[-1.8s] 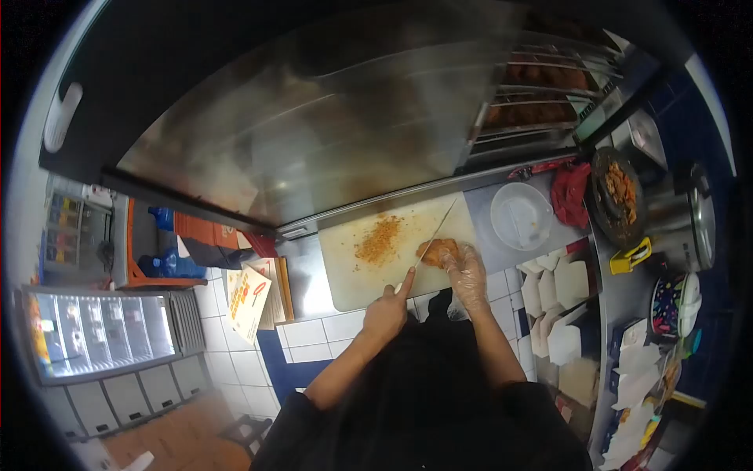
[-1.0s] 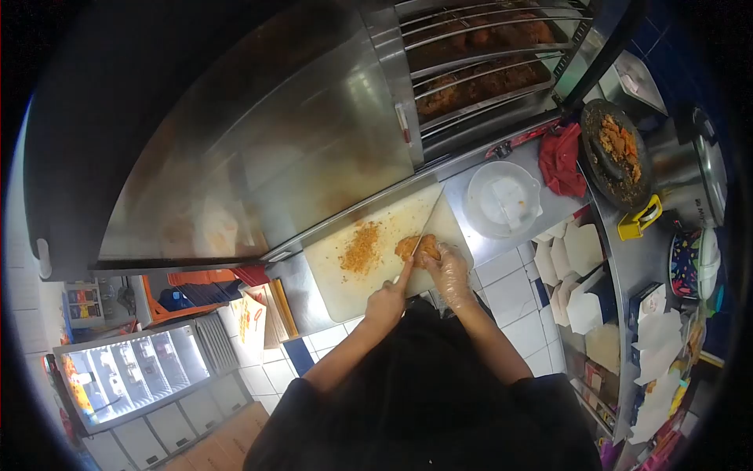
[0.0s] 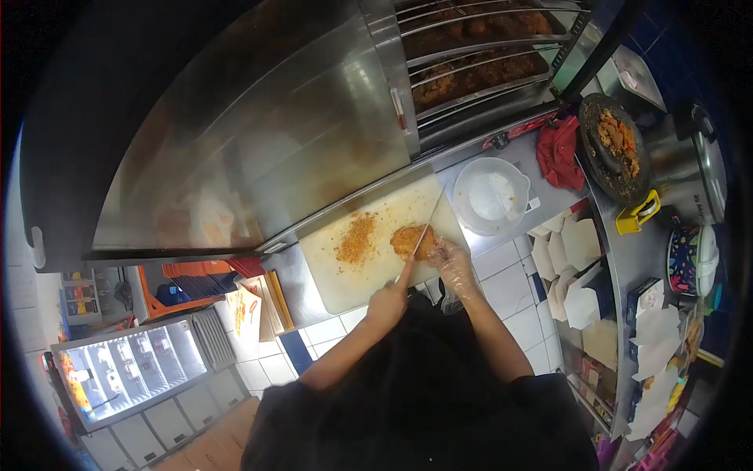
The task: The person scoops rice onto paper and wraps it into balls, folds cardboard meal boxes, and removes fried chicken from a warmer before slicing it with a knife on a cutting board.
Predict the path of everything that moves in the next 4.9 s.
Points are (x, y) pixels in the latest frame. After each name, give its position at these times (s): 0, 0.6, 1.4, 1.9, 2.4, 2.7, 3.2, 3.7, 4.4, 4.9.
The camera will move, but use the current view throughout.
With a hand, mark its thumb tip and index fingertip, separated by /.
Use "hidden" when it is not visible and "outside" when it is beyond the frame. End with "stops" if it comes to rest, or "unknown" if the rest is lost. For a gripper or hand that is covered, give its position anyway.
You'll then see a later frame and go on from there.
large kitchen knife: (420, 240) (424, 240) (368, 276) (372, 273) (383, 266) (384, 270) (381, 266) (384, 262) (358, 273) (382, 264)
fried chicken piece: (414, 243) (414, 242) (406, 232) (651, 293) hidden hidden hidden hidden hidden hidden
left hand: (403, 290)/(406, 258) (411, 292)/(408, 261) (363, 323)/(352, 296) (371, 315)/(360, 292) (384, 317)/(374, 294) (386, 322)/(376, 297) (381, 318)/(371, 295) (380, 315)/(373, 291) (355, 324)/(346, 298) (358, 318)/(369, 283)
right hand: (430, 252)/(432, 241) (431, 252)/(440, 236) (392, 237)/(397, 224) (664, 288)/(663, 281) (671, 172)/(672, 158) outside outside outside (419, 240)/(417, 235) (420, 252)/(429, 239)

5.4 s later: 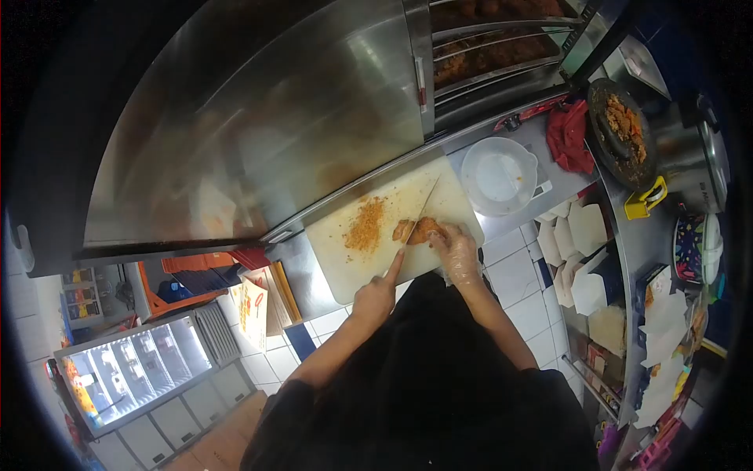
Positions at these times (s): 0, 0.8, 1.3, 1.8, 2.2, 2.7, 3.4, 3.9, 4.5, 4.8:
large kitchen knife: (409, 238) (423, 231) (426, 221) (423, 224) (420, 234) (423, 237) (356, 267) (364, 270) (362, 233) (362, 233)
fried chicken piece: (418, 232) (419, 231) (419, 232) (417, 231) (414, 230) (413, 230) (400, 226) (402, 208) (609, 311) (650, 336)
left hand: (388, 286)/(398, 252) (399, 289)/(405, 251) (411, 281)/(410, 244) (410, 280)/(408, 247) (412, 284)/(411, 249) (417, 285)/(415, 248) (363, 326)/(347, 299) (358, 304)/(356, 278) (546, 296)/(563, 272) (577, 313)/(586, 293)
right hand: (433, 237)/(439, 225) (442, 236)/(444, 229) (442, 237)/(449, 223) (444, 236)/(450, 221) (440, 243)/(448, 223) (442, 240)/(450, 222) (376, 243)/(381, 221) (403, 200)/(395, 201) (686, 336)/(684, 330) (681, 332)/(676, 330)

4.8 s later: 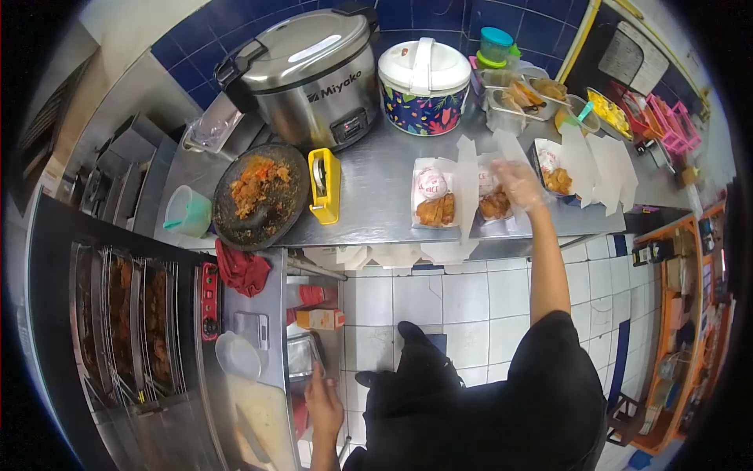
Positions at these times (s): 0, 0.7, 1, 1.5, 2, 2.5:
left hand: (329, 383)/(317, 366) (251, 458)/(255, 457) (273, 468)/(260, 469) (288, 470)/(276, 470) (254, 380)/(241, 376) (261, 380)/(257, 374)
right hand: (496, 168)/(497, 168) (255, 440)/(262, 446) (245, 417)/(251, 418) (249, 422)/(248, 426) (245, 323)/(245, 312) (235, 328)/(225, 321)

